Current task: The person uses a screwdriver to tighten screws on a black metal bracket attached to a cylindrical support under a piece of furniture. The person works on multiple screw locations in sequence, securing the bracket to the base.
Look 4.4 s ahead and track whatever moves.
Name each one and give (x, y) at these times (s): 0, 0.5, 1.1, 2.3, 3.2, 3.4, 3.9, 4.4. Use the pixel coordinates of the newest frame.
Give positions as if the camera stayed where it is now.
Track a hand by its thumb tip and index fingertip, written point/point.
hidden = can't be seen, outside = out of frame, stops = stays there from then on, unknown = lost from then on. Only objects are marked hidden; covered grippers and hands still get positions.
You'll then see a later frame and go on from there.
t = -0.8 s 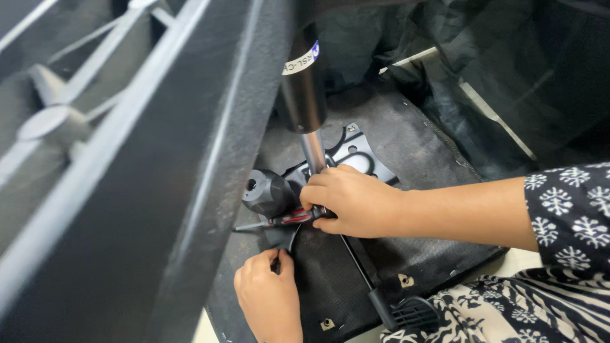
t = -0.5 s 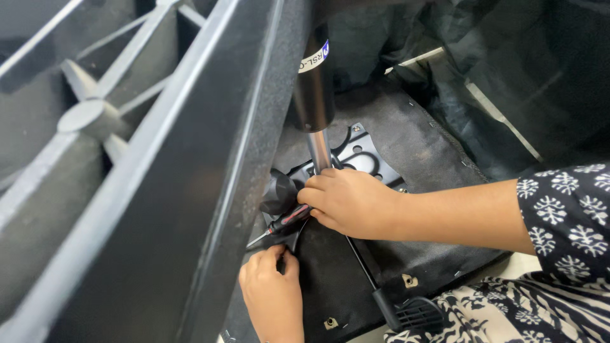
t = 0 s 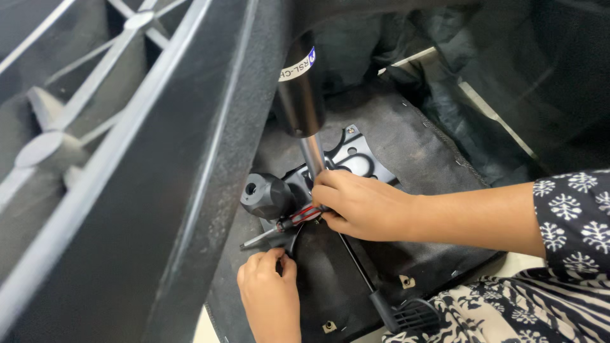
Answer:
red and black screwdriver: (295, 219) (317, 211) (381, 182) (387, 158) (386, 161) (387, 162) (385, 162) (389, 166)
left hand: (286, 256)/(279, 251) (283, 251)/(276, 258) (282, 253)/(272, 263) (283, 254)/(278, 249) (279, 253)/(270, 264) (278, 254)/(272, 258) stops
right hand: (325, 220)/(319, 205) (353, 209)/(350, 195) (411, 200)/(395, 179) (393, 182)/(400, 159) (402, 190)/(398, 163) (404, 191)/(397, 161) (407, 190)/(400, 159) (438, 179)/(437, 174)

